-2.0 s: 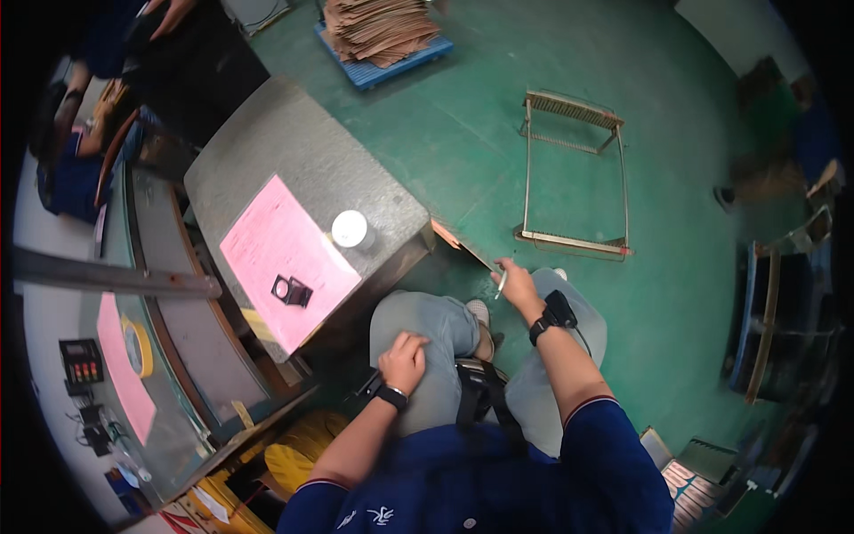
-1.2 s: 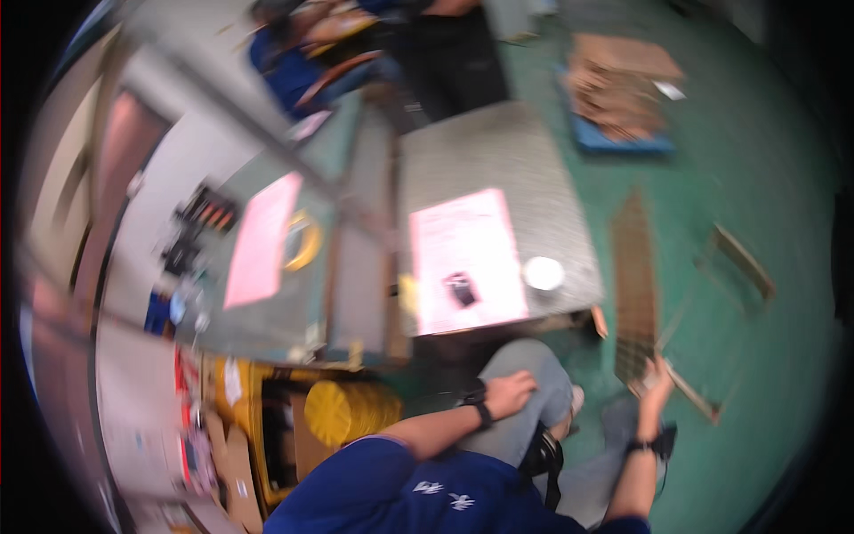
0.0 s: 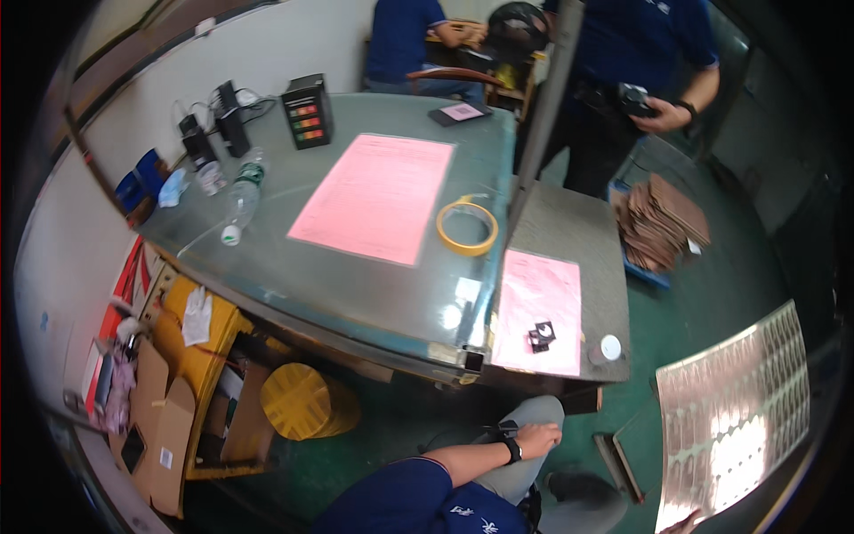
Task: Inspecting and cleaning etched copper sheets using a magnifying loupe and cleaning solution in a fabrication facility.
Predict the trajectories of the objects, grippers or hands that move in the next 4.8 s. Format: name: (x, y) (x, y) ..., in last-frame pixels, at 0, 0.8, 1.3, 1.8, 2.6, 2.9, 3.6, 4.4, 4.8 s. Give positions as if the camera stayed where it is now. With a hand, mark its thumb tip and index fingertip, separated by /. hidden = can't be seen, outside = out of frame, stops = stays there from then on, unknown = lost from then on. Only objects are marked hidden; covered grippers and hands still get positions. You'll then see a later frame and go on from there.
etched copper sheet: (734, 421) (708, 417) (702, 393) (662, 425) (638, 441) (638, 447) (634, 445) (636, 481) (657, 468)
white pen knife: hidden outside (633, 530) outside (682, 530) (689, 529) (687, 533) hidden hidden
left hand: (551, 440)/(555, 443) (571, 435)/(577, 435) (620, 447)/(628, 436) (566, 378)/(573, 370) (559, 378)/(563, 376) (562, 384)/(567, 382) (572, 383)/(579, 382) (601, 395)/(603, 393) (590, 405)/(600, 377)
right hand: (699, 512)/(707, 508) (671, 526)/(676, 515) (649, 505)/(648, 489) (706, 524)/(709, 512) (689, 511)/(682, 507) (699, 506)/(695, 498) (695, 510)/(694, 503) outside/(729, 528) (712, 533)/(723, 509)

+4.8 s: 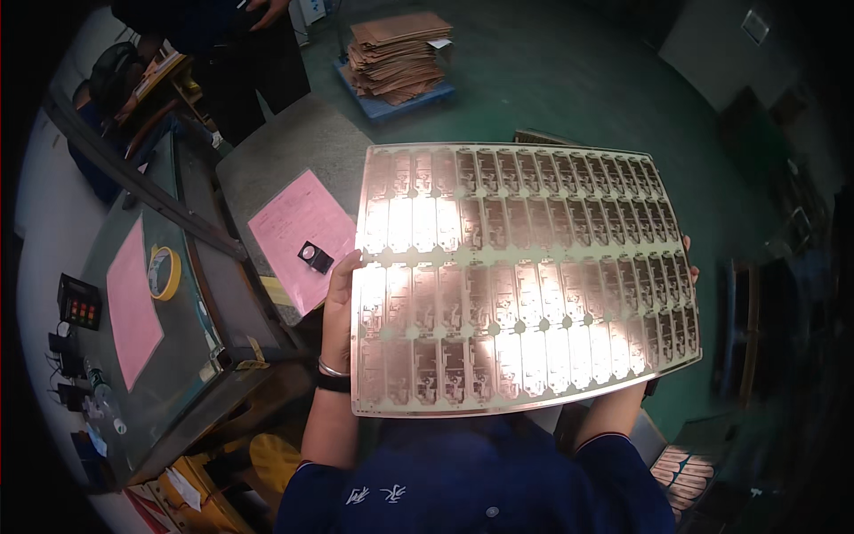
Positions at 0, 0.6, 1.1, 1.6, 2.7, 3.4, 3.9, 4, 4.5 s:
etched copper sheet: (523, 274) (525, 269) (526, 271) (530, 279) (513, 268) (510, 273) (557, 290) (560, 290) (590, 328)
white pen knife: hidden hidden hidden hidden (674, 310) (666, 328) (639, 341) (636, 348) (640, 412)
left hand: (373, 285)/(361, 252) (355, 283)/(358, 256) (362, 285)/(367, 264) (364, 288)/(367, 267) (344, 290)/(338, 271) (344, 299)/(339, 277) (382, 233)/(360, 215) (394, 225)/(378, 209) (491, 149)/(483, 123)
right hand: (696, 269)/(682, 237) (690, 269)/(673, 240) (689, 267)/(668, 241) (683, 267)/(664, 242) (659, 294)/(658, 274) (653, 303)/(656, 289) (645, 314)/(643, 305) (645, 321)/(645, 313) (649, 393)/(657, 383)

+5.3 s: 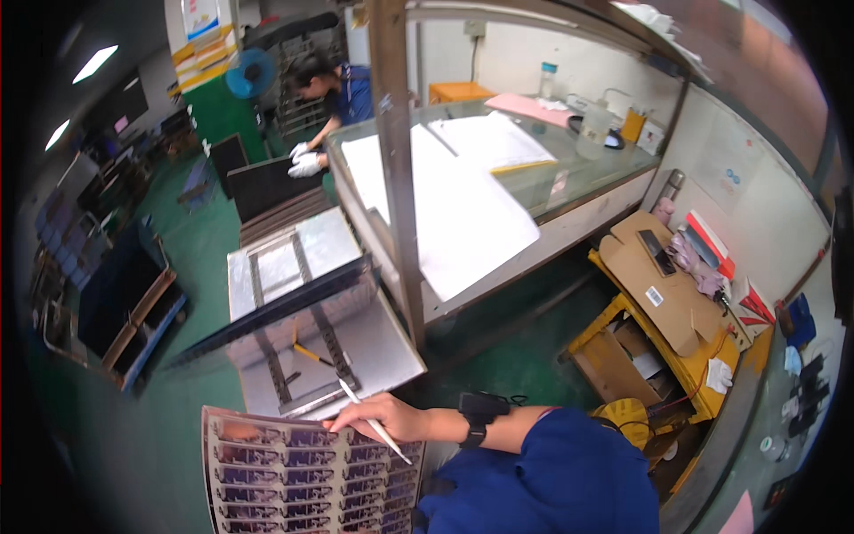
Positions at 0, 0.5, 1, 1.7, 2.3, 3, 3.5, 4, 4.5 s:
etched copper sheet: (310, 481) (353, 457) (406, 415) (446, 367) (490, 321) (482, 340) (487, 338) (483, 353) (484, 347)
white pen knife: (375, 423) (374, 434) (249, 444) (340, 362) (359, 351) (382, 336) (397, 336) (392, 351) (386, 344)
plastic pack of wipes: hidden hidden (618, 8) (618, 8) (618, 8) (618, 8) (618, 8) (598, 5) outside
left hand: outside (264, 501)/(255, 483) (295, 468)/(282, 452) (320, 376)/(312, 376) (351, 338)/(338, 347) (367, 336)/(353, 343) (366, 336)/(360, 337) (359, 355)/(351, 357) (358, 348)/(348, 348)
right hand: (353, 426)/(337, 426) (364, 457)/(343, 443) (282, 477)/(235, 462) (705, 56)/(702, 37) (598, 17)/(591, 16) (591, 23)/(593, 23) (594, 26)/(593, 25) (591, 3)/(595, 10) outside

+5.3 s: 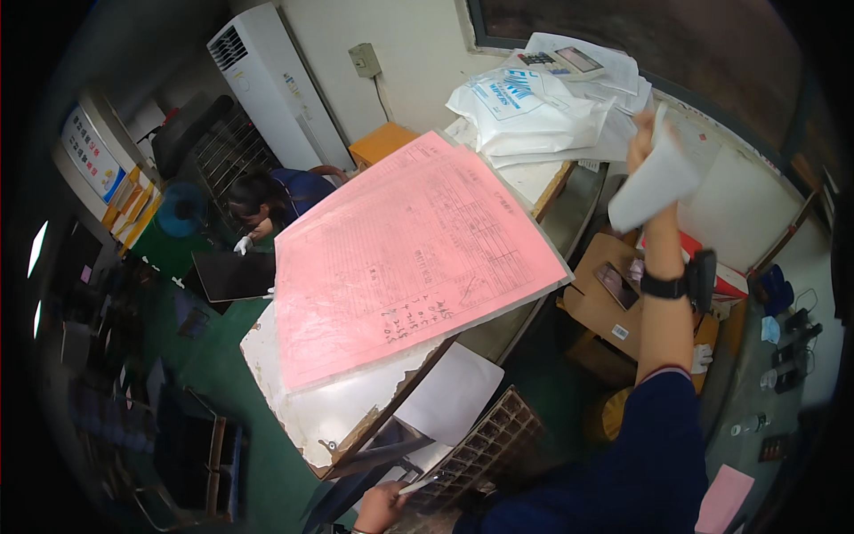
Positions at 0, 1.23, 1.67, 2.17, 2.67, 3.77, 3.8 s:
etched copper sheet: (478, 454) outside outside hidden hidden outside outside
white pen knife: (416, 486) outside outside hidden outside outside (632, 532)
white cleaning wipe: (654, 184) hidden hidden hidden outside outside outside
left hand: (404, 495)/(400, 492) outside outside outside outside outside outside
right hand: (650, 129)/(635, 116) (453, 457)/(453, 444) (399, 518)/(395, 509) outside outside outside outside

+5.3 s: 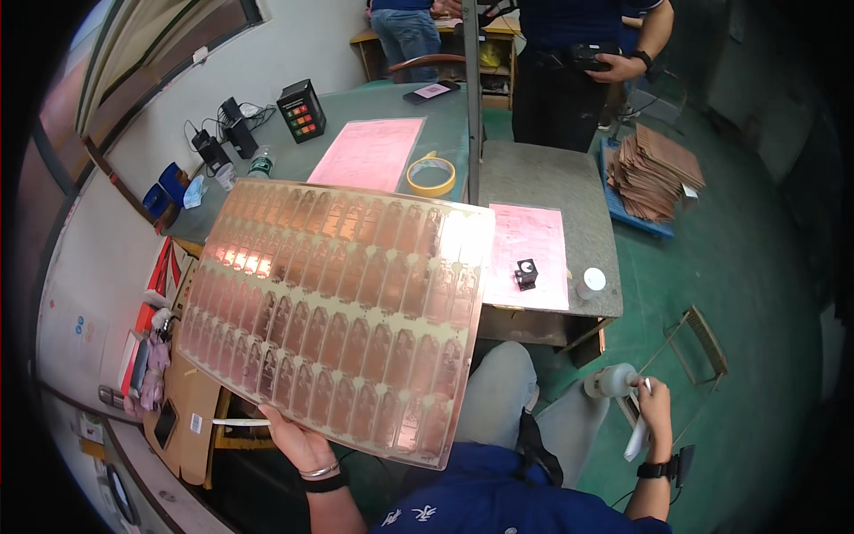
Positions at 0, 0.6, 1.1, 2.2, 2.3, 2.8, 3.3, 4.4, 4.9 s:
etched copper sheet: (334, 310) (350, 255) (339, 277) (352, 253) (353, 239) (359, 216) stops
white pen knife: (243, 422) (279, 373) (288, 388) (312, 350) (313, 323) (343, 266) (346, 275) (516, 392) (497, 393)
white cleaning wipe: (636, 438) (639, 415) (638, 412) (622, 401) (626, 404) (623, 413) (619, 418) (562, 428) (558, 424)
translucent squeeze bottle: (612, 382) (604, 364) (596, 367) (584, 357) (585, 357) (561, 368) (550, 374) (513, 397) (502, 379)
left hand: (260, 405)/(275, 385) (324, 353)/(324, 343) (342, 375)/(330, 353) (348, 339)/(348, 328) (354, 313)/(355, 301) (367, 278)/(396, 282) (372, 288)/(399, 299) (514, 419)/(505, 418) (511, 412)/(495, 361)
right hand: (643, 382)/(638, 385) (637, 359)/(632, 363) (631, 356)/(626, 363) (611, 353)/(610, 353) (613, 353)/(612, 355) (596, 364)/(594, 364) (584, 373)/(584, 371) (529, 392)/(519, 390) (522, 381)/(511, 385)

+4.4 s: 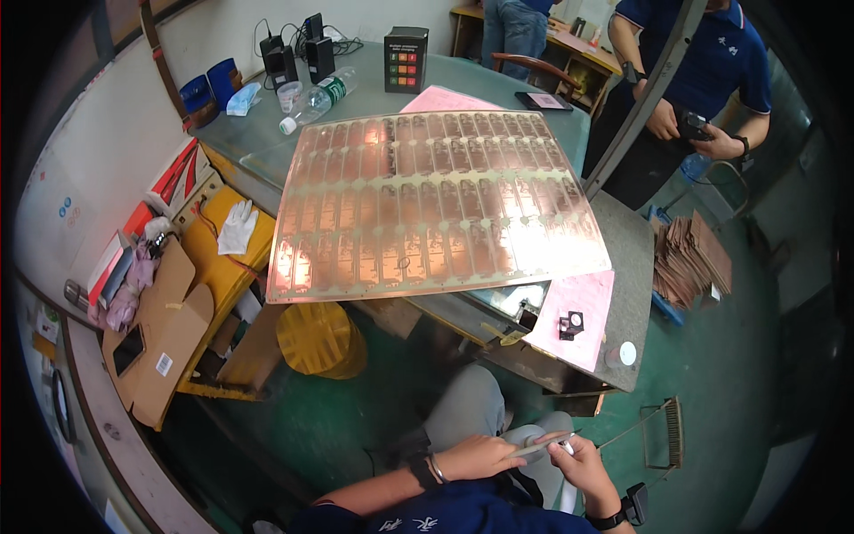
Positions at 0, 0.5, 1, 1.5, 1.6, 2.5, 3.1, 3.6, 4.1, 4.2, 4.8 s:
white pen knife: (540, 446) (536, 450) (592, 382) (473, 158) (457, 157) (612, 324) (588, 308) (618, 330) stops
white cleaning wipe: (568, 489) (573, 487) (626, 412) (483, 216) (467, 208) (586, 378) (572, 349) (556, 394) (562, 415) (562, 416) (564, 437)
translucent squeeze bottle: (528, 445) (529, 428) (495, 425) (465, 431) (449, 429) (405, 408) (470, 419) (496, 404) (491, 400) (490, 400) (496, 404)
left hand: (520, 465)/(508, 459) (520, 457)/(526, 408) (504, 447)/(488, 399) (480, 452)/(457, 406) (466, 447)/(439, 403) (425, 430)/(386, 381) (480, 443)/(464, 391) (501, 425)/(488, 374) (493, 416)/(485, 376) (492, 417)/(484, 376) (495, 423)/(494, 380)
right hand: (550, 447)/(539, 442) (554, 439)/(540, 439) (598, 346)/(584, 349) (449, 117)/(421, 144) (434, 110)/(404, 137) (599, 315)/(577, 316) (578, 309)/(585, 311) (575, 375)/(574, 357) (583, 386)/(579, 373) (583, 387)/(578, 374) (568, 412)/(562, 402)

